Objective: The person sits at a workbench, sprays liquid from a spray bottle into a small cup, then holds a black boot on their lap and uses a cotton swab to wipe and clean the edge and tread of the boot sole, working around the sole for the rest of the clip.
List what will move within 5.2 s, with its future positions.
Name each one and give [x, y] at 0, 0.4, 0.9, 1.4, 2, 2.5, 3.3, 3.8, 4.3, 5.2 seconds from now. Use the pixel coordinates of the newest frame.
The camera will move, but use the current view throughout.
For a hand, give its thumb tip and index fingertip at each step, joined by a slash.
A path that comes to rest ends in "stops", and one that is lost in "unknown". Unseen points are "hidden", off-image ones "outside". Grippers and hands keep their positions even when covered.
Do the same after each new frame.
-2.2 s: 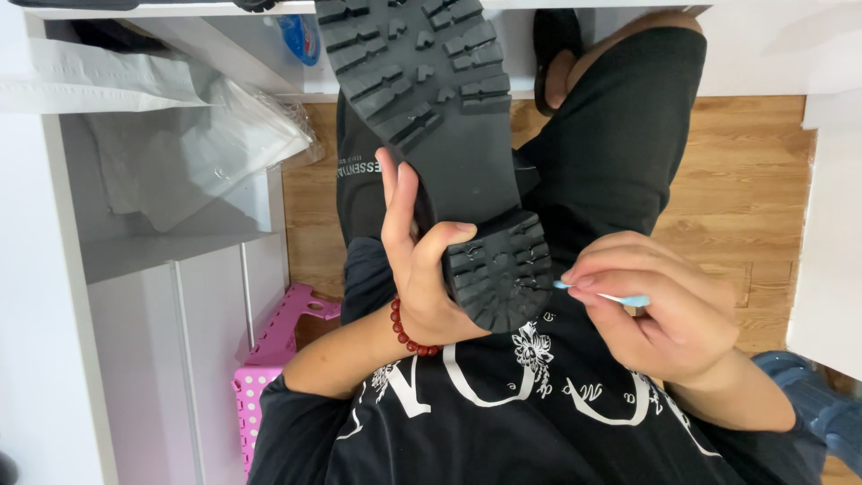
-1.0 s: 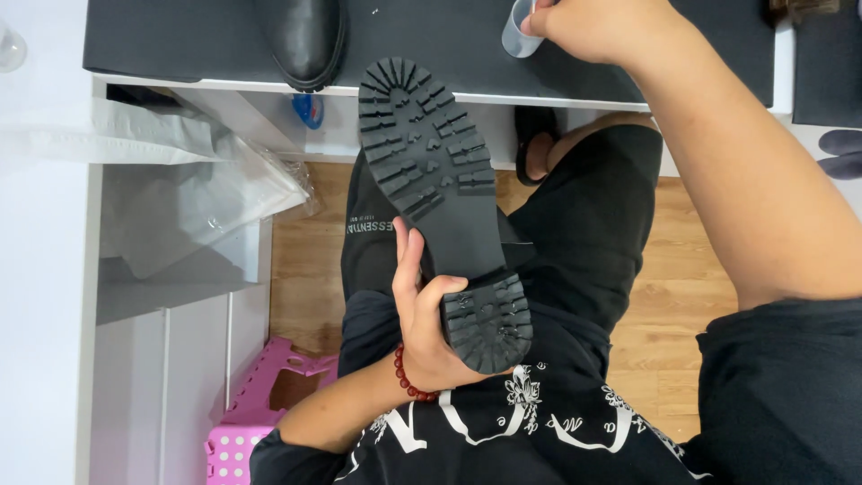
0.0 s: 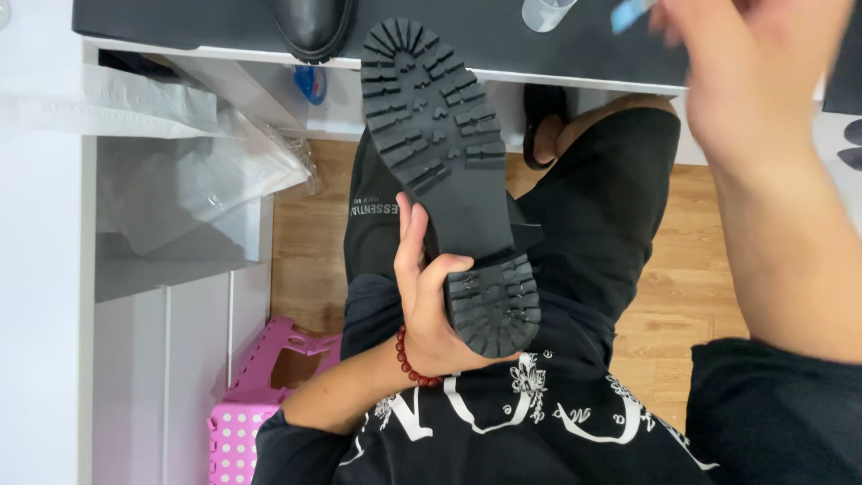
black lug-sole boot: [451, 186] [466, 194] [466, 194] [462, 197] [444, 207] [444, 213] [451, 211] [411, 219] [422, 204] [447, 203]
blue-tipped cotton swab: [644, 7] [616, 344] [593, 364] [600, 367] [600, 361] [585, 365] [588, 357] [590, 322] [582, 363] [596, 342]
left hand: [533, 332]/[459, 254] [542, 323]/[478, 271] [539, 322]/[480, 273] [529, 314]/[477, 278] [513, 314]/[481, 295] [516, 324]/[490, 304] [524, 321]/[495, 301] [493, 327]/[466, 302] [490, 321]/[457, 293] [518, 319]/[475, 297]
right hand: [684, 47]/[679, 67] [590, 336]/[600, 320] [556, 345]/[571, 329] [560, 343]/[576, 331] [559, 335]/[571, 325] [552, 336]/[562, 325] [562, 326]/[567, 318] [581, 316]/[581, 299] [557, 334]/[565, 323] [561, 318]/[573, 310]

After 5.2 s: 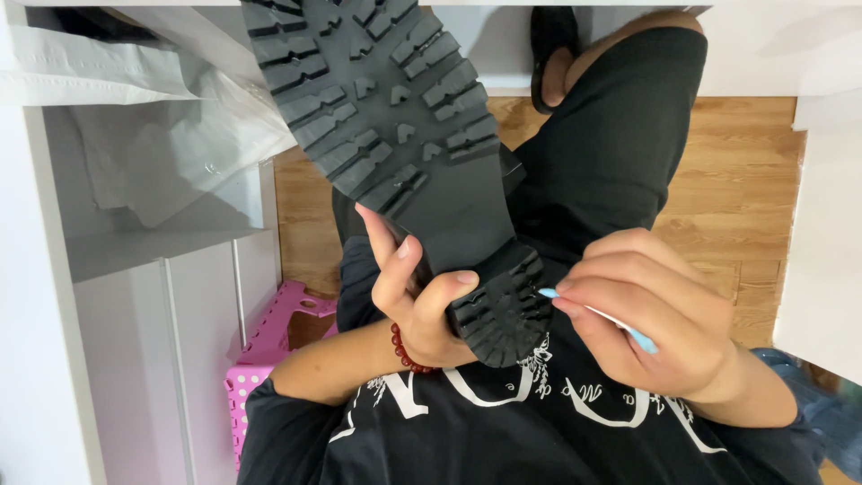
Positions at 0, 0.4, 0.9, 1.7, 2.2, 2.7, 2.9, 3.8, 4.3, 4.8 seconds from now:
black lug-sole boot: [428, 164] [435, 165] [441, 166] [472, 153] [450, 161] [468, 159] [466, 158] [489, 152] [526, 160] [498, 153]
blue-tipped cotton swab: [598, 317] [582, 323] [595, 268] [603, 293] [604, 255] [590, 304] [587, 302] [592, 293] [631, 308] [615, 332]
left hand: [514, 290]/[463, 270] [523, 299]/[474, 272] [519, 294]/[472, 275] [534, 291]/[479, 256] [521, 288]/[473, 269] [531, 295]/[481, 266] [535, 300]/[480, 263] [539, 308]/[486, 255] [553, 333]/[513, 264] [546, 311]/[489, 251]
right hand: [559, 290]/[571, 281] [568, 299]/[564, 279] [591, 273]/[584, 248] [563, 264]/[578, 256] [583, 244]/[589, 237] [556, 277]/[565, 268] [554, 281]/[560, 269] [543, 269]/[553, 264] [580, 295]/[594, 283] [560, 313]/[581, 296]

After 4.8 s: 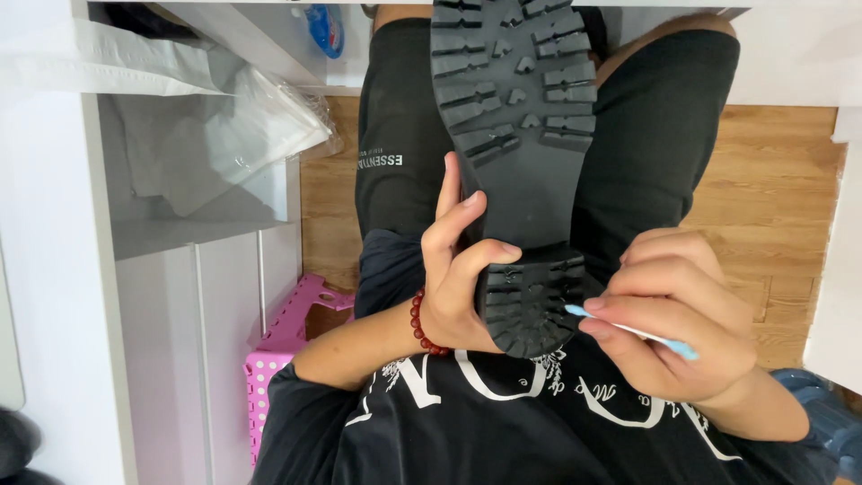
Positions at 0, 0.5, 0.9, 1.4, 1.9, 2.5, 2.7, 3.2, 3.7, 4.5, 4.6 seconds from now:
black lug-sole boot: [520, 151] [508, 146] [514, 145] [491, 139] [486, 136] [494, 137] [501, 140] [515, 152] stops
blue-tipped cotton swab: [632, 330] [566, 338] [557, 343] [561, 341] [642, 309] [576, 298] [574, 298] [560, 311] [556, 301] [613, 309] [588, 307]
left hand: [561, 309]/[507, 246] [561, 294]/[511, 239] [561, 299]/[514, 239] [562, 280]/[503, 232] [564, 272]/[503, 228] [568, 283]/[509, 230] [567, 285]/[511, 236] [572, 299]/[530, 250] [571, 295]/[526, 250] [564, 290]/[516, 240] [564, 293]/[518, 240]
right hand: [576, 310]/[598, 293] [536, 316]/[539, 302] [531, 313]/[537, 301] [530, 311]/[538, 301] [592, 293]/[596, 279] [600, 307]/[585, 283] [597, 309]/[579, 283] [585, 337]/[572, 304] [565, 301]/[565, 288] [595, 303]/[610, 291] [585, 303]/[600, 292]

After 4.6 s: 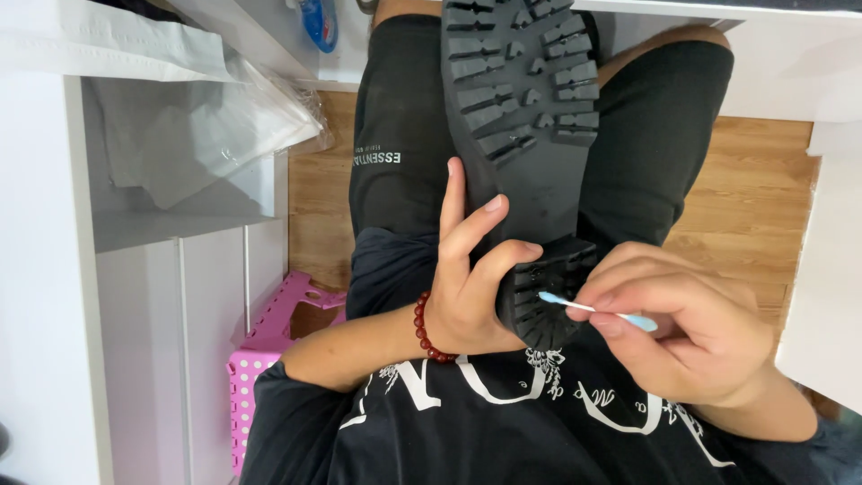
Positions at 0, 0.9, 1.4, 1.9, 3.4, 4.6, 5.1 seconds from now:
black lug-sole boot: [525, 148] [528, 152] [537, 158] [547, 159] [624, 198] [631, 203] [620, 196]
blue-tipped cotton swab: [598, 311] [587, 310] [594, 335] [586, 343] [614, 370] [620, 370] [595, 364]
left hand: [570, 297]/[527, 242] [572, 308]/[536, 251] [575, 312]/[537, 257] [576, 314]/[547, 257] [580, 381]/[583, 278] [583, 385]/[593, 274] [580, 381]/[581, 280]
right hand: [595, 307]/[611, 297] [563, 300]/[568, 289] [560, 315]/[570, 297] [553, 308]/[561, 297] [566, 337]/[574, 331] [584, 351]/[590, 324] [559, 337]/[570, 316]

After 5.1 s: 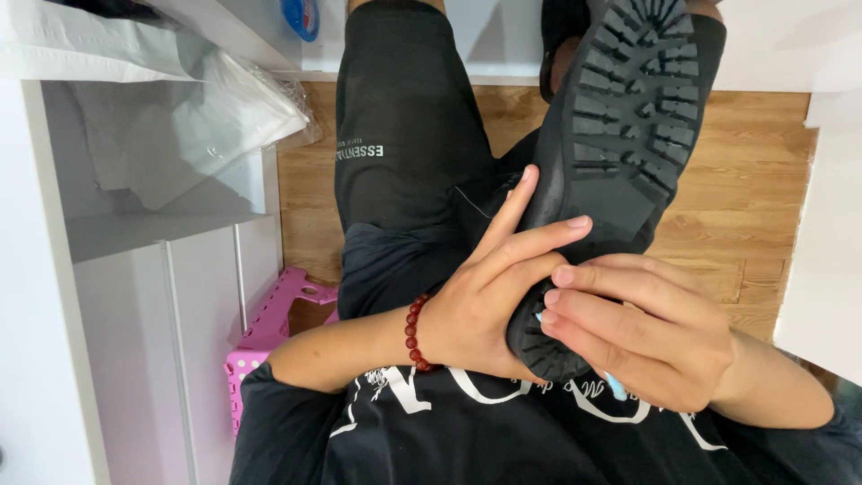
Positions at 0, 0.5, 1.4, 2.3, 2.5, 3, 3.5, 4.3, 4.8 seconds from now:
black lug-sole boot: [606, 182] [601, 175] [527, 141] [539, 150] [533, 145] [551, 155] [538, 146] [550, 151] [523, 137]
blue-tipped cotton swab: [583, 354] [579, 345] [597, 342] [578, 354] [583, 345] [580, 350] [572, 351] [583, 335] [584, 338]
left hand: [571, 371]/[569, 269] [576, 367]/[569, 261] [575, 302]/[523, 243] [566, 309]/[538, 257] [568, 305]/[535, 250] [564, 317]/[547, 256] [562, 306]/[536, 245] [572, 313]/[549, 251] [567, 298]/[534, 239]

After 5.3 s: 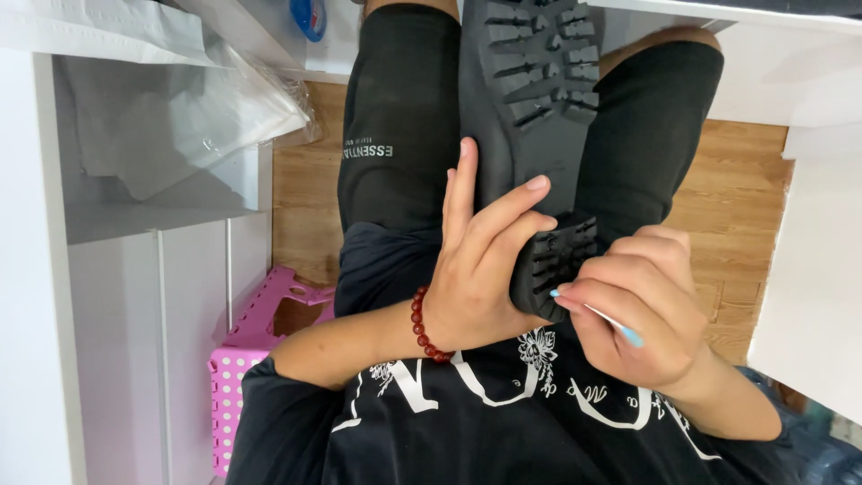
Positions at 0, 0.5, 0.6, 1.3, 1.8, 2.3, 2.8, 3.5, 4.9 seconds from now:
black lug-sole boot: [529, 124] [546, 123] [564, 136] [557, 140] [539, 135] [530, 126] [525, 121] [551, 135] [620, 183]
blue-tipped cotton swab: [598, 314] [594, 313] [605, 319] [588, 331] [585, 337] [630, 297] [650, 288] [587, 321] hidden
left hand: [573, 294]/[548, 221] [572, 290]/[550, 223] [575, 310]/[558, 234] [579, 308]/[549, 236] [567, 295]/[549, 234] [581, 285]/[539, 223] [581, 285]/[528, 215] [571, 315]/[552, 229] [562, 356]/[602, 261]
right hand: [559, 293]/[568, 289] [565, 301]/[569, 288] [578, 309]/[583, 293] [566, 317]/[571, 301] [562, 303]/[563, 291] [586, 285]/[595, 279] [608, 294]/[608, 287] [559, 314]/[564, 297] [589, 339]/[564, 311]

